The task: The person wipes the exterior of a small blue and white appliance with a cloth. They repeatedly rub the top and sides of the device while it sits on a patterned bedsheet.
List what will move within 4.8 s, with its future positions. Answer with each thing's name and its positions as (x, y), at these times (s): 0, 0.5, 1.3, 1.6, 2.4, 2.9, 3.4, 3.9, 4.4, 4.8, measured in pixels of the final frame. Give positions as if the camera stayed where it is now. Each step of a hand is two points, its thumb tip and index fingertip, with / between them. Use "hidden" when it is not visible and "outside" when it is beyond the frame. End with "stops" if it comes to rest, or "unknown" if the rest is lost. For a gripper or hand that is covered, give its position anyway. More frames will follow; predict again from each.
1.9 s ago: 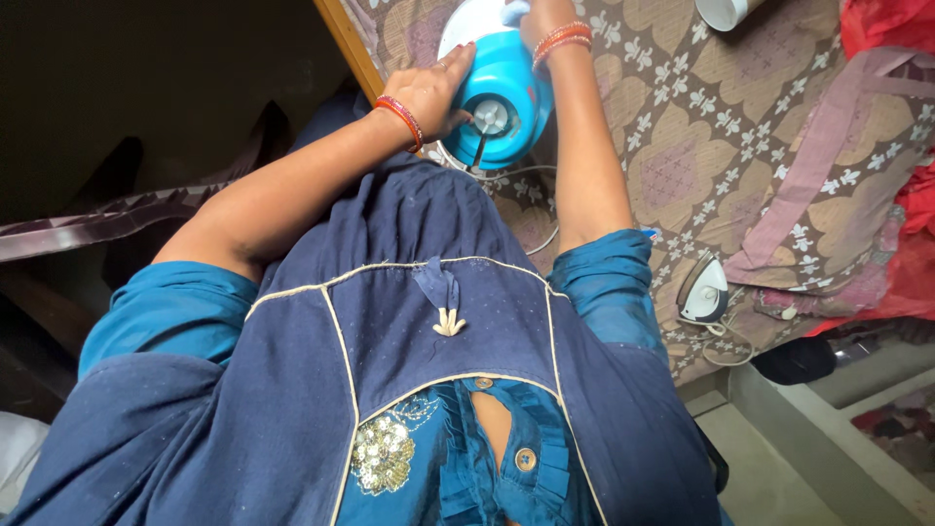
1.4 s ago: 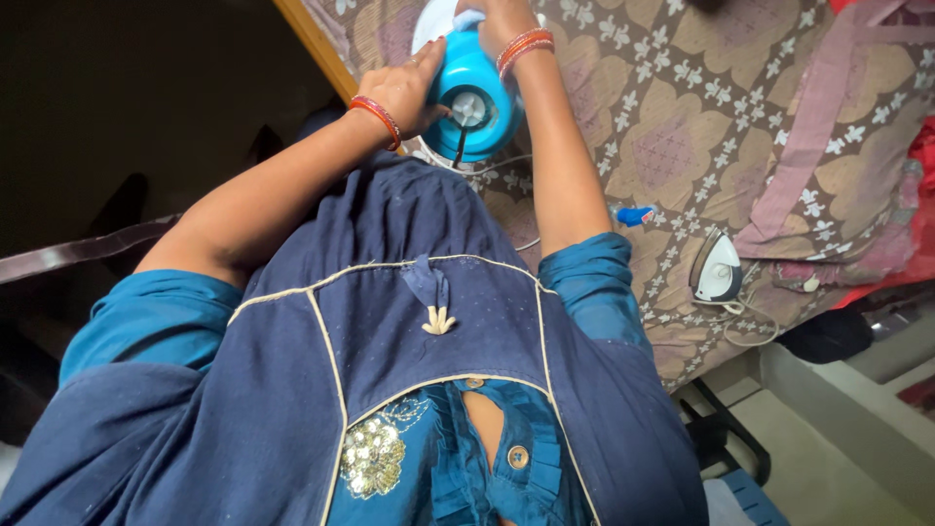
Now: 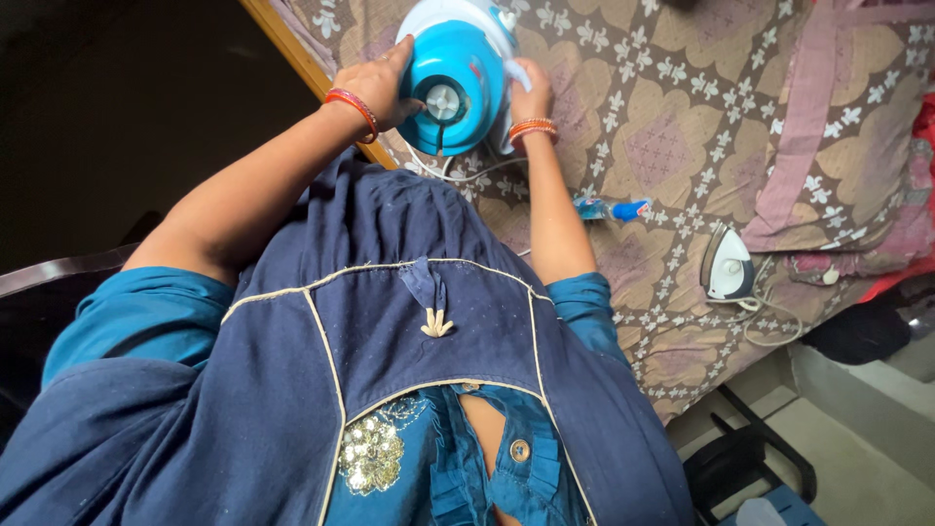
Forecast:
blue and white mixer grinder base: (453, 70) (451, 65) (448, 66) (444, 65) (441, 61) (434, 60) (439, 60) (431, 60) (431, 59) (442, 62)
white cleaning cloth: (513, 85) (478, 10) (503, 71) (499, 66) outside (468, 20) (496, 70) (456, 15) (449, 12) (493, 57)
left hand: (420, 111)/(406, 30) (427, 109)/(412, 31) (441, 138)/(468, 50) (444, 142)/(483, 68) (456, 158)/(471, 89) (455, 148)/(466, 85) stops
right hand: (518, 79)/(514, 63) (489, 7)/(472, 3) (503, 71)/(499, 55) (500, 65)/(495, 48) outside (480, 16)/(461, 8) (501, 80)/(487, 54) (468, 19)/(453, 16) (466, 13)/(445, 11) (496, 60)/(483, 41)

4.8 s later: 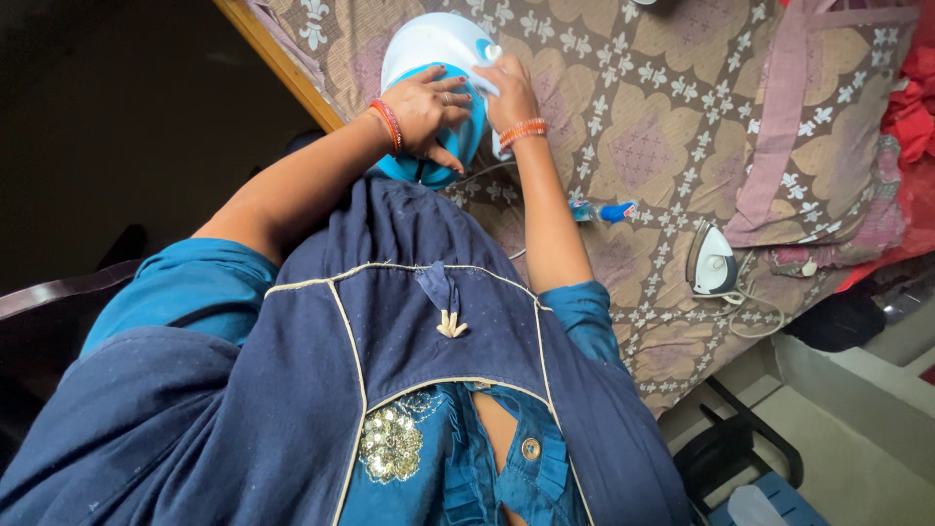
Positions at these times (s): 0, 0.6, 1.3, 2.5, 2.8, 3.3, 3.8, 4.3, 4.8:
white cleaning cloth: (486, 88) (496, 104) (461, 60) (502, 60) (500, 76) (497, 71) (494, 65) (504, 74) (491, 78)
right hand: (489, 90)/(477, 72) (499, 108)/(499, 88) (471, 64)/(455, 51) (501, 66)/(507, 48) (495, 47)/(503, 45) (492, 41)/(502, 35) (492, 66)/(498, 56) (508, 62)/(511, 51) (497, 85)/(495, 70)

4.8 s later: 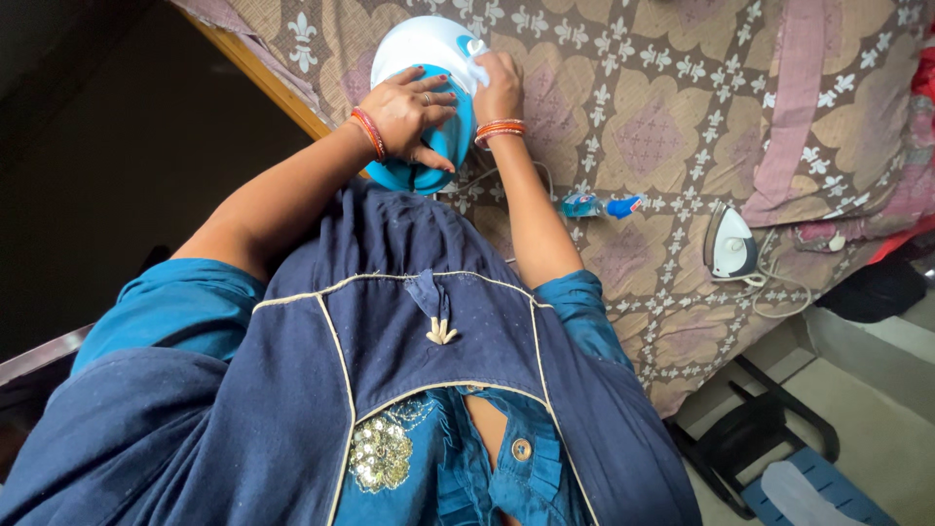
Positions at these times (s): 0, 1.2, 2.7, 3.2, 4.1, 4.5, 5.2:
blue and white mixer grinder base: (424, 102) (418, 95) (412, 84) (403, 83) (415, 88) (430, 102) (424, 102)
white cleaning cloth: (475, 70) (444, 38) (466, 50) (423, 18) (449, 38) (493, 101) (512, 190)
left hand: (446, 173)/(446, 111) (450, 173)/(451, 110) (451, 170)/(450, 110) (448, 165)/(450, 98) (453, 163)/(453, 99) (461, 164)/(453, 111) (476, 93)/(457, 67)
right hand: (482, 76)/(478, 61) (457, 38)/(439, 38) (484, 66)/(446, 44) (436, 28)/(415, 27) (463, 48)/(436, 38) (511, 111)/(492, 103) (539, 182)/(525, 159)

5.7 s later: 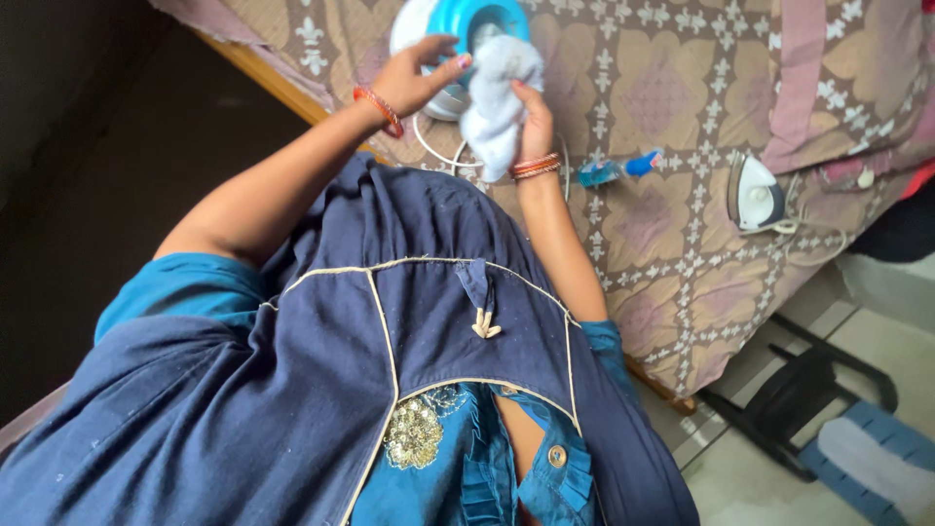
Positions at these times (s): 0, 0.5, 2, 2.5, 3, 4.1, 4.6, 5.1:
blue and white mixer grinder base: (459, 41) (466, 38) (446, 50) (442, 39) (441, 31) (446, 36) (454, 35) (444, 33)
white cleaning cloth: (498, 102) (373, 68) hidden hidden outside (409, 15) (413, 10) (417, 6)
left hand: (463, 61)/(455, 41) (373, 50)/(366, 40) unknown
right hand: (516, 85)/(499, 70) (415, 27)/outside (462, 75)/(498, 22) (448, 72)/(487, 20) stops

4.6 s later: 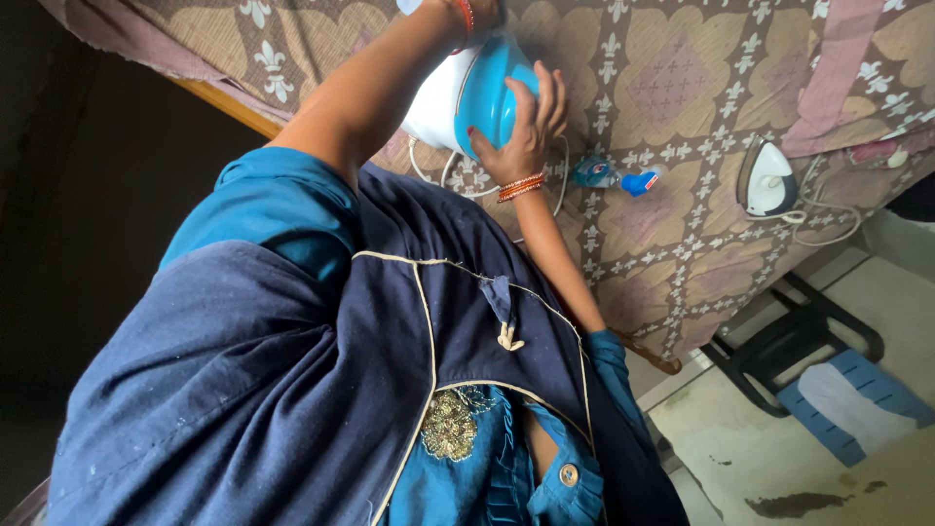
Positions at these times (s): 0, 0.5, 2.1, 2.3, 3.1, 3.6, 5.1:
white cleaning cloth: (426, 39) (430, 34) hidden hidden (405, 102) (387, 60) (420, 112)
right hand: (466, 125)/(509, 80) (470, 119)/(508, 73) (465, 113)/(501, 60) (463, 108)/(501, 55) (460, 96)/(498, 46) (444, 101)/(479, 48) (448, 72)/(496, 24)

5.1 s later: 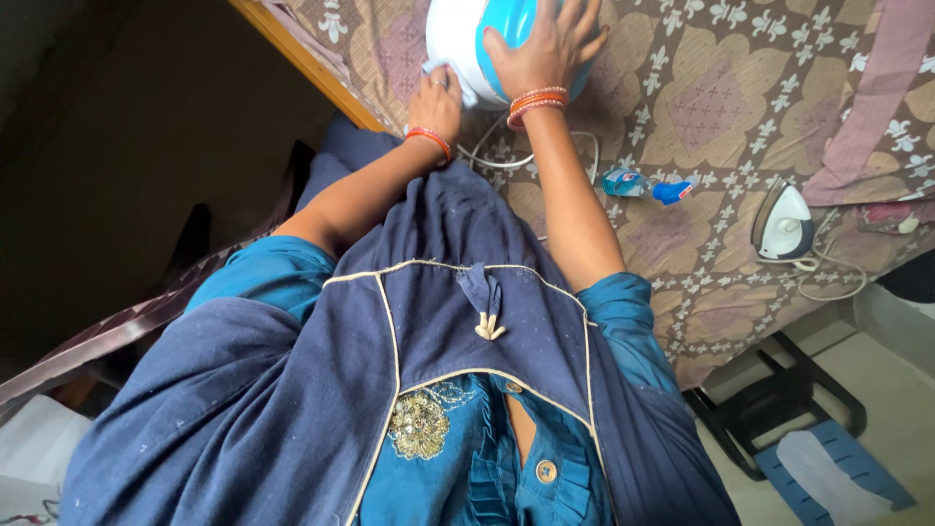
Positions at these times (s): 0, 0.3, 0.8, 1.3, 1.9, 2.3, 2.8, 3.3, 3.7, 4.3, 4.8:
white cleaning cloth: (456, 82) (451, 74) (435, 15) outside (456, 79) (454, 65) (443, 14) (451, 11) (458, 9) (473, 66) (464, 41)
left hand: (447, 96)/(446, 68) (441, 89)/(443, 61) (429, 39)/(438, 12) (443, 5)/outside (443, 100)/(457, 68) (446, 82)/(447, 49) (436, 41)/(441, 14) unknown

